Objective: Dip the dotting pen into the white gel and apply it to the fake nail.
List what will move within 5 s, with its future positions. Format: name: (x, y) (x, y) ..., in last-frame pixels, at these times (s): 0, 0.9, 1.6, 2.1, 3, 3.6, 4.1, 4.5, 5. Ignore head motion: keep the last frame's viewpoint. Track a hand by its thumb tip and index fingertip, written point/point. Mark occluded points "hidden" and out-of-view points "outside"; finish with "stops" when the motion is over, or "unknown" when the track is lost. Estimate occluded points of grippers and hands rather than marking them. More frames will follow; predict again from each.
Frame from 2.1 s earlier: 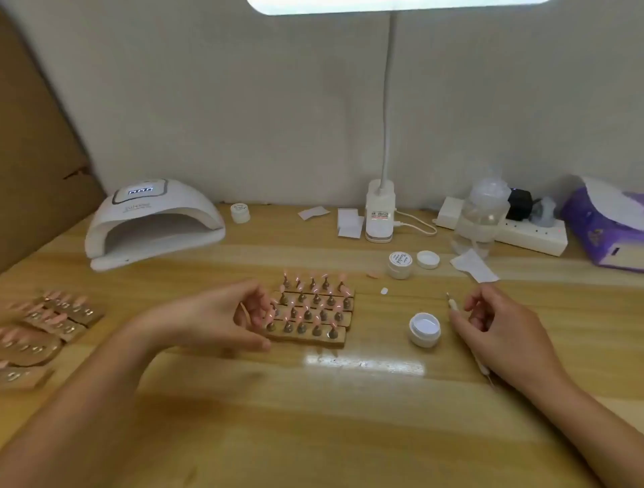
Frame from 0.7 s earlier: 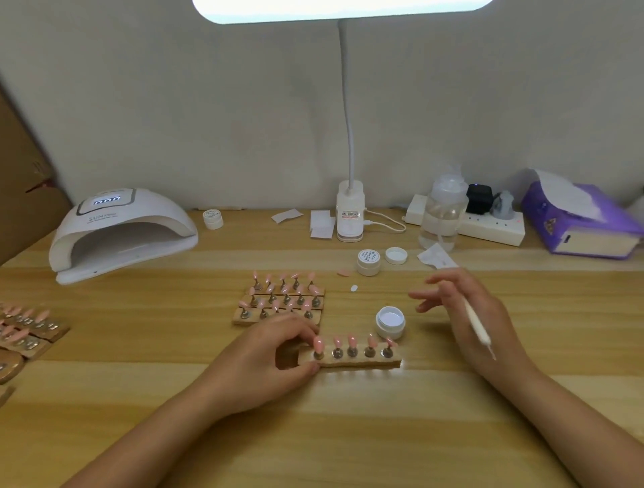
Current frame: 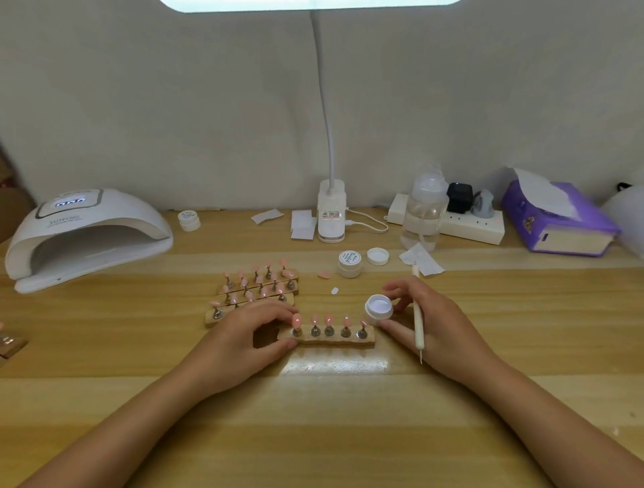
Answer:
cream dotting pen: (418, 314) (476, 280) (423, 248) (403, 250) (413, 243) (422, 246) (428, 254) (430, 259) (433, 260)
wooden nail holder strip: (328, 337) (386, 337) (382, 330) stops
open jar of white gel: (378, 309) (376, 292) stops
pink fake nail on metal stand: (297, 325) (356, 325) (352, 318) (352, 318) (352, 317) (352, 317) (355, 312) stops
pink fake nail on metal stand: (315, 326) (374, 327) (369, 320) (372, 315) stops
left hand: (296, 342)/(305, 326) (356, 343)/(366, 329) (367, 335)/(358, 326) (366, 334)/(359, 328) (366, 335)/(359, 327) (362, 330)/(362, 324) (366, 324)/(367, 316) stops
right hand: (371, 321)/(380, 291) (449, 250)/(423, 250) (383, 242)/(402, 259) (366, 248)/(390, 270) (375, 237)/(395, 258) (383, 240)/(399, 248) (389, 245)/(410, 260) (391, 251)/(410, 264) (394, 253)/(411, 267)

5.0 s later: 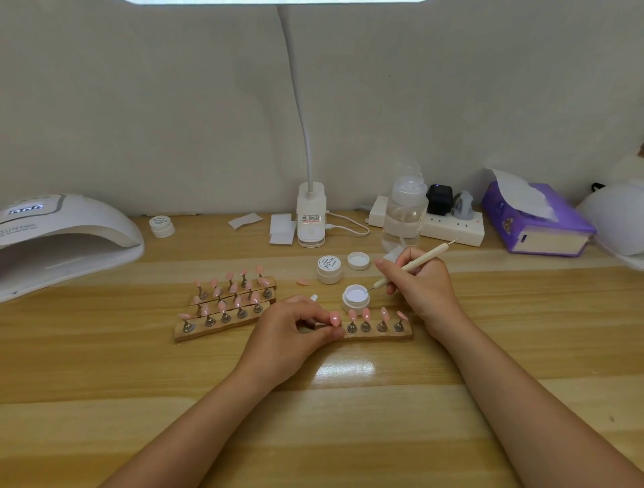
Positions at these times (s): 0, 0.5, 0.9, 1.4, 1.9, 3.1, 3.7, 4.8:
cream dotting pen: (413, 265) (419, 262) (441, 264) (445, 340) (432, 345) (424, 334) (423, 333) (429, 331)
pink fake nail on metal stand: (334, 320) (335, 321) (337, 327) (345, 326) (350, 341) (352, 350) stops
left hand: (344, 332)/(341, 324) (344, 332)/(341, 325) (341, 331)/(349, 333) (355, 334)/(357, 329) (354, 345)/(358, 344) (358, 353)/(365, 349) stops
right hand: (373, 257)/(391, 272) (381, 246)/(397, 266) (400, 237)/(381, 253) (379, 298)/(378, 321) (364, 311)/(381, 332) (355, 313)/(381, 343) (355, 313)/(381, 343) (360, 309)/(388, 338)

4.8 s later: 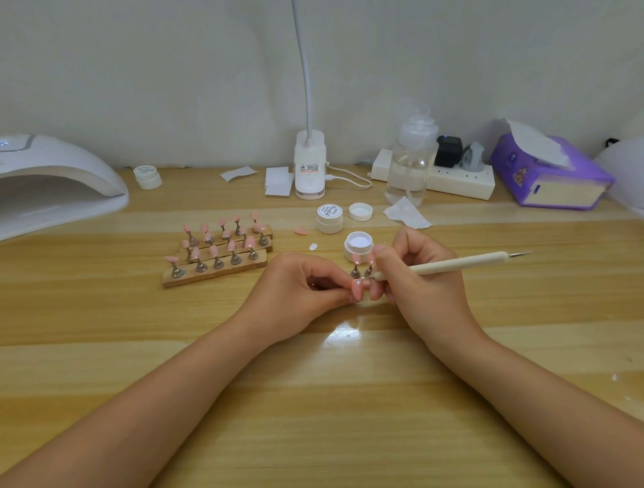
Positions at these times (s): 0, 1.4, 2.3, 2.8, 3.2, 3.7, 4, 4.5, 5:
right hand: (366, 247)/(398, 273) (362, 259)/(396, 281) (360, 255)/(398, 281) (362, 260)/(395, 282) stops

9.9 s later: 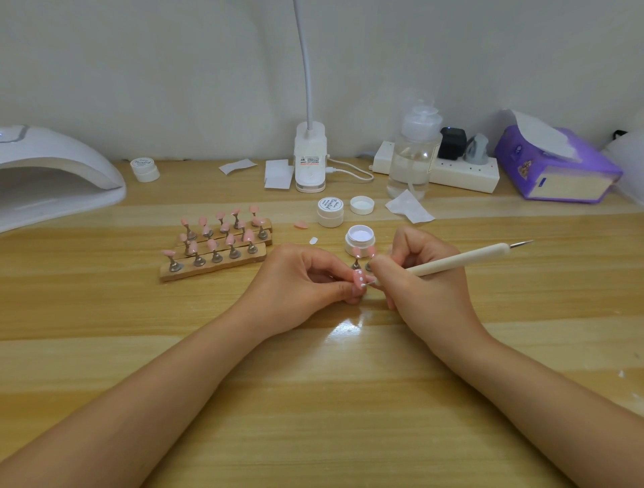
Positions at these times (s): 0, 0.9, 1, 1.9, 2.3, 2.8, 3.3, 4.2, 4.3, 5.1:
cream dotting pen: (447, 263) (448, 262) (447, 263) (448, 262) (451, 261) (456, 265) (468, 268) (472, 266) (472, 266) (475, 261)
pink fake nail on metal stand: (360, 279) (359, 280) (359, 280) (360, 279) (359, 277) (358, 276) (344, 254) (339, 254) stops
left hand: (362, 291)/(371, 283) (365, 289)/(372, 283) (365, 289)/(372, 283) (362, 289)/(370, 283) (361, 288)/(369, 282) (361, 287)/(369, 280) (357, 260)/(357, 256) (349, 266)/(338, 237) (350, 267)/(338, 239) (366, 272)/(358, 253)
right hand: (364, 253)/(402, 276) (369, 255)/(403, 275) (370, 258)/(401, 277) (371, 258)/(403, 275) (366, 249)/(408, 272) (370, 241)/(407, 270) (390, 224)/(408, 257) (393, 222)/(409, 253) (392, 221)/(408, 254) (403, 217)/(414, 248)

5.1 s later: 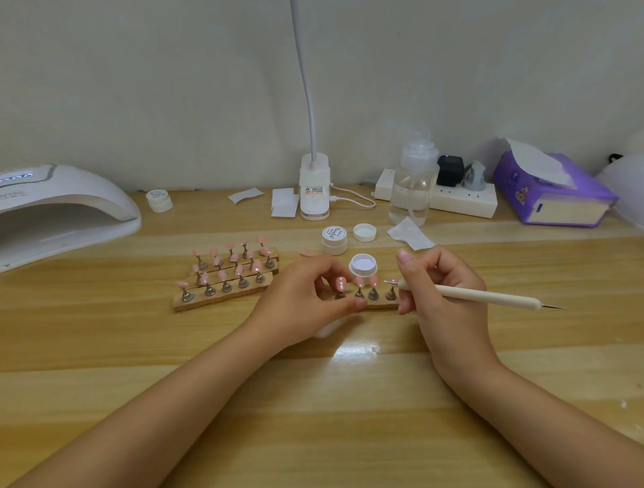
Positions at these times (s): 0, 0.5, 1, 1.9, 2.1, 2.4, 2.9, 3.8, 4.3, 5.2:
cream dotting pen: (471, 295) (472, 293) (478, 293) (411, 214) (395, 218) (388, 219) (416, 206) (475, 225) (472, 293) (463, 293)
pink fake nail on metal stand: (359, 289) (360, 285) (358, 286) (346, 273) (345, 273) (346, 273) (346, 273) (380, 315) (377, 320) (377, 320)
left hand: (368, 302)/(360, 284) (370, 297)/(365, 293) (380, 290)/(368, 295) (358, 280)/(358, 276) (359, 278)/(359, 277) (359, 281)/(359, 277) (361, 281)/(359, 279) (384, 325)/(392, 323) (375, 332)/(384, 327) (378, 333)/(385, 324)
right hand: (401, 253)/(413, 281) (403, 252)/(413, 280) (405, 252)/(418, 279) (357, 213)/(381, 237) (353, 220)/(377, 243) (350, 226)/(374, 245) (366, 209)/(386, 231) (412, 186)/(407, 229) (390, 268)/(412, 299) (384, 281)/(416, 304)

